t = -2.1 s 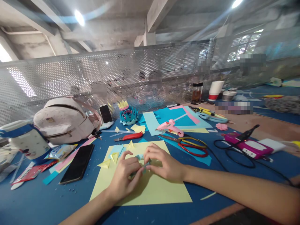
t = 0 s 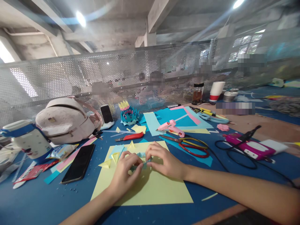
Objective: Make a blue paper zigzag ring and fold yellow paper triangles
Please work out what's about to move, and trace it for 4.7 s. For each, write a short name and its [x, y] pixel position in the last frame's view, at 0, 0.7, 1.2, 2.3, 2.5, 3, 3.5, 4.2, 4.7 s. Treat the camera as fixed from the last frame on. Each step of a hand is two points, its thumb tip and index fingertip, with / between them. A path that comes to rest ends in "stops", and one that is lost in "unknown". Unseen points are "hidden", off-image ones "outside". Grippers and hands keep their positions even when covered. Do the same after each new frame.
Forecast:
left hand: [141, 161]/[140, 169] [140, 163]/[139, 172] [144, 164]/[143, 168] [142, 161]/[139, 175] [141, 160]/[137, 173] [145, 169]/[146, 170] [143, 164]/[144, 168] stops

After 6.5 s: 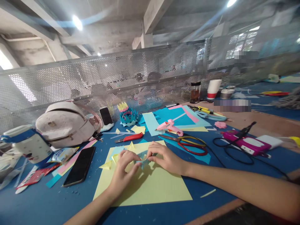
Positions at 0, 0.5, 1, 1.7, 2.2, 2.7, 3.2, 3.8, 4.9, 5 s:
light blue paper zigzag ring: [143, 159] [143, 160] [142, 161] [143, 162] [144, 166] [145, 167] [143, 161] [143, 157] [143, 154] [142, 154]
left hand: [140, 161]/[140, 165] [138, 158]/[139, 165] [137, 158]/[138, 166] [140, 161]/[138, 171] [145, 168]/[144, 177] [143, 166]/[139, 180] [131, 153]/[131, 161] [130, 152]/[132, 153] [128, 148]/[130, 153] [128, 148]/[131, 149]
right hand: [146, 157]/[150, 163] [146, 157]/[148, 162] [145, 161]/[147, 165] [145, 163]/[149, 167] [145, 168]/[152, 171] [146, 162]/[152, 168] [150, 145]/[151, 154] [150, 147]/[150, 153] [150, 142]/[149, 145] [150, 142]/[147, 145]

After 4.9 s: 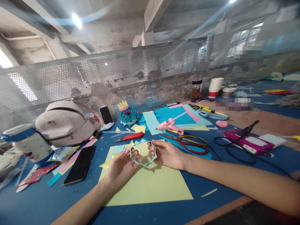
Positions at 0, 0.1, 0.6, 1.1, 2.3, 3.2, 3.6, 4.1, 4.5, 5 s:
light blue paper zigzag ring: [143, 153] [142, 153] [137, 144] [135, 146] [143, 132] [141, 140] [143, 147] [143, 147] [144, 146] [146, 144]
folded yellow paper triangle: [131, 146] [131, 146] [131, 146] [131, 146] [131, 146] [131, 146] [131, 146] [131, 146] [132, 146] [146, 154]
left hand: [128, 147]/[130, 152] [129, 147]/[131, 148] [132, 154]/[130, 145] [128, 148]/[130, 142] [124, 146]/[131, 141] [121, 148]/[120, 148] [126, 152]/[129, 149] [131, 159]/[134, 153] [128, 155]/[132, 152] [139, 171]/[153, 163]
right hand: [150, 141]/[149, 144] [151, 141]/[148, 144] [151, 144]/[143, 136] [148, 150]/[141, 145] [151, 140]/[146, 139] [151, 141]/[146, 140] [152, 139]/[148, 141] [148, 152]/[145, 160] [150, 153]/[147, 153] [146, 159]/[146, 155]

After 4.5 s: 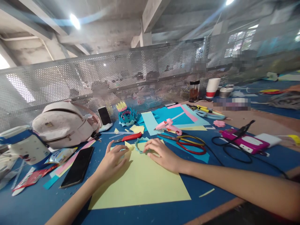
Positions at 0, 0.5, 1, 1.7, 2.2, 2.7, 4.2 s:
folded yellow paper triangle: [130, 147] [143, 155] [142, 158] [140, 163] [141, 170] [132, 162] [132, 162]
left hand: [126, 156]/[131, 153] [137, 172]/[151, 164] [136, 162]/[135, 155] [147, 165]/[146, 170] [141, 160]/[138, 175] [132, 155]/[124, 164] [139, 119]/[138, 117]
right hand: [149, 153]/[145, 154] [144, 159]/[144, 155] [144, 156]/[147, 162] [142, 159]/[148, 165] [143, 166]/[152, 170] [146, 161]/[145, 166] [149, 167]/[145, 173]

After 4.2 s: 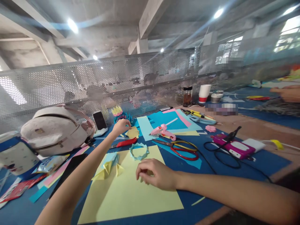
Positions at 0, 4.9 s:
small yellow paper square: [133, 133] [136, 177]
right hand: [142, 175]/[138, 181] [144, 165]/[140, 176]

